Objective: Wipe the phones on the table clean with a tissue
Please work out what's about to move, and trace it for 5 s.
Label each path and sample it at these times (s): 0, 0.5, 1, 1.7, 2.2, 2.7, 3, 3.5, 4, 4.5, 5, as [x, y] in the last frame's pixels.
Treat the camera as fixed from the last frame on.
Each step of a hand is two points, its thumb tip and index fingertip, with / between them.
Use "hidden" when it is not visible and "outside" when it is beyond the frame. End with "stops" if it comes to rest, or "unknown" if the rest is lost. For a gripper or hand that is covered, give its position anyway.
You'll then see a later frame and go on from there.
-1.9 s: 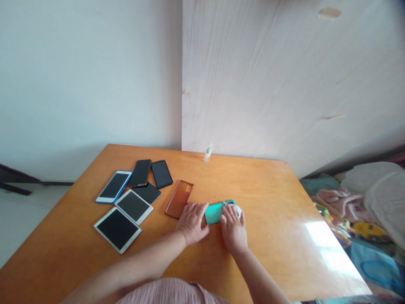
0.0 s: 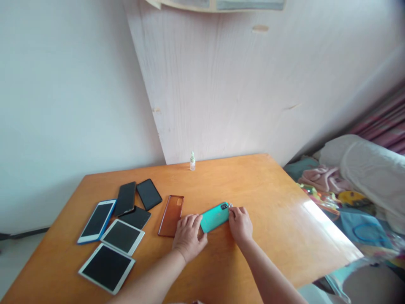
teal-backed smartphone: [215, 217] [214, 214] [216, 214] [213, 216] [215, 216] [216, 215] [216, 212] [220, 193] stops
translucent brown phone case: [171, 215] [171, 215] [171, 215] [171, 215] [171, 215] [171, 215] [171, 215] [169, 214] [187, 216] [207, 229] [203, 231]
crumpled white tissue: [232, 208] [220, 210] [206, 212] [219, 200] [231, 206] [233, 217] [235, 223] [235, 221] [234, 223] [231, 228] [218, 212]
left hand: [203, 234]/[204, 216] [202, 232]/[202, 216] [204, 231]/[203, 217] [202, 231]/[200, 215] [202, 231]/[202, 216] [202, 231]/[203, 216] [203, 227]/[203, 216] [194, 208]/[190, 198] [188, 226]/[187, 211] [198, 251]/[188, 223] [198, 250]/[193, 226]
right hand: [230, 213]/[227, 212] [220, 215]/[217, 215] [210, 217]/[206, 217] [219, 204]/[215, 206] [228, 211]/[226, 212] [233, 222]/[230, 224] [236, 230]/[230, 230] [236, 228]/[230, 229] [235, 229]/[231, 231] [232, 228]/[230, 229] [221, 217]/[217, 214]

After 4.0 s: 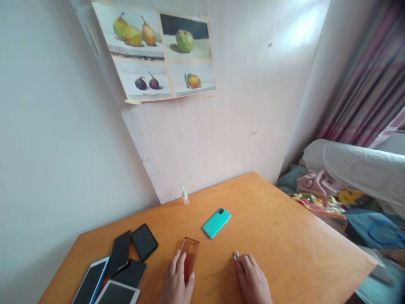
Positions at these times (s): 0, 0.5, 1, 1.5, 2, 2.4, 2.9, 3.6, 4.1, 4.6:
translucent brown phone case: [187, 259] [208, 270] [205, 273] [206, 270] [206, 269] [207, 269] [207, 269] [207, 270] [206, 270] [205, 274]
crumpled white tissue: [237, 256] [234, 264] [219, 246] [197, 269] [197, 272] [197, 281] [199, 283] [206, 275] [201, 266] [215, 252]
left hand: [189, 272]/[186, 253] [203, 303]/[188, 268] [203, 302]/[193, 271] stops
right hand: [238, 263]/[236, 268] [234, 262]/[233, 265] [222, 252]/[218, 249] [200, 272]/[201, 275] [203, 273]/[204, 275] [204, 283]/[204, 285] [206, 286]/[206, 289] [210, 270]/[210, 274] [204, 265]/[205, 270] [222, 246]/[222, 248]

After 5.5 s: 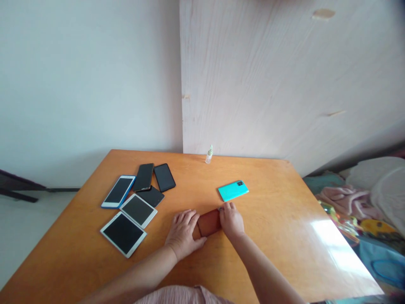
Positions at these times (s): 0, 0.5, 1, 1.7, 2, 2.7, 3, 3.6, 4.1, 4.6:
crumpled white tissue: [223, 207] [223, 209] [208, 219] [244, 231] [245, 227] [245, 226] [246, 229] [224, 212] [224, 209] [216, 213]
left hand: [204, 239]/[202, 216] [204, 239]/[202, 216] [204, 239]/[202, 216] [202, 235]/[200, 215] [201, 233]/[200, 214] [199, 230]/[200, 209] [202, 234]/[199, 210] [205, 232]/[203, 212] stops
right hand: [222, 212]/[219, 212] [226, 212]/[223, 210] [214, 223]/[211, 221] [247, 232]/[245, 230] [248, 231]/[244, 228] [247, 232]/[244, 227] [250, 232]/[246, 231] [224, 216]/[221, 216] [225, 213]/[223, 214] [220, 215]/[219, 216]

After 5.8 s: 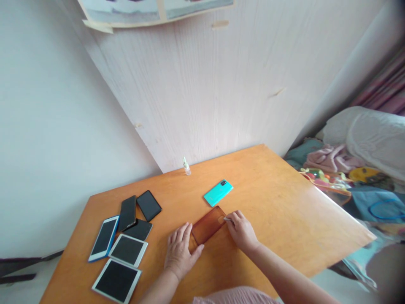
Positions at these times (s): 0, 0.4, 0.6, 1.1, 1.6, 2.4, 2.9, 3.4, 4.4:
crumpled white tissue: [227, 220] [199, 232] [211, 218] [231, 214] [225, 213] [215, 222] [198, 220] [243, 211] [242, 210]
left hand: [199, 244]/[192, 224] [199, 245]/[192, 225] [199, 244]/[192, 225] [199, 244]/[192, 227] [198, 244]/[192, 226] [199, 244]/[192, 226] [199, 244]/[191, 227] [197, 244]/[192, 224] [216, 203]/[211, 192]
right hand: [229, 220]/[226, 220] [203, 232]/[200, 232] [214, 220]/[211, 220] [233, 217]/[230, 212] [225, 216]/[223, 217] [215, 226]/[215, 229] [200, 221]/[200, 223] [245, 209]/[245, 212] [245, 210]/[245, 214]

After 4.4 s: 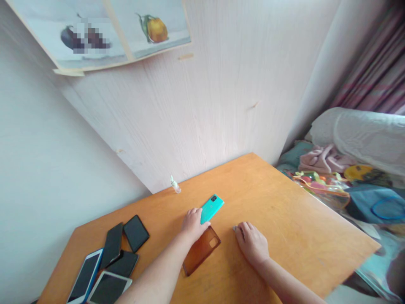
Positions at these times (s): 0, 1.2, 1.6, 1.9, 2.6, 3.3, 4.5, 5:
teal-backed smartphone: [211, 209] [196, 210] [191, 242] [193, 256] [198, 257] stops
translucent brown phone case: [201, 251] [201, 251] [201, 251] [201, 251] [201, 251] [200, 254] [196, 255] [194, 258]
left hand: [208, 223]/[203, 211] [188, 210]/[191, 213] [180, 240]/[185, 241] [181, 251]/[187, 254] [188, 249]/[192, 256] [189, 249]/[193, 257] [187, 269]/[181, 249] [196, 280]/[187, 250]
right hand: [238, 228]/[239, 233] [239, 229]/[239, 233] [240, 229]/[241, 231] [240, 229]/[241, 231] [235, 240]/[233, 229] [223, 245]/[218, 240] [209, 256]/[206, 235] [202, 272]/[194, 245]

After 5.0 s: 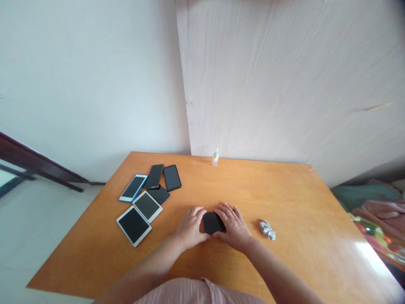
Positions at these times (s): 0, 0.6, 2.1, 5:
teal-backed smartphone: [217, 222] [218, 222] [218, 222] [302, 187]
translucent brown phone case: [217, 222] [218, 222] [218, 222] [302, 188]
left hand: [208, 237]/[208, 212] [204, 217]/[205, 215] [205, 225]/[204, 215] unknown
right hand: [215, 235]/[215, 212] [217, 234]/[216, 212] [216, 231]/[216, 210] [276, 202]/[273, 205]

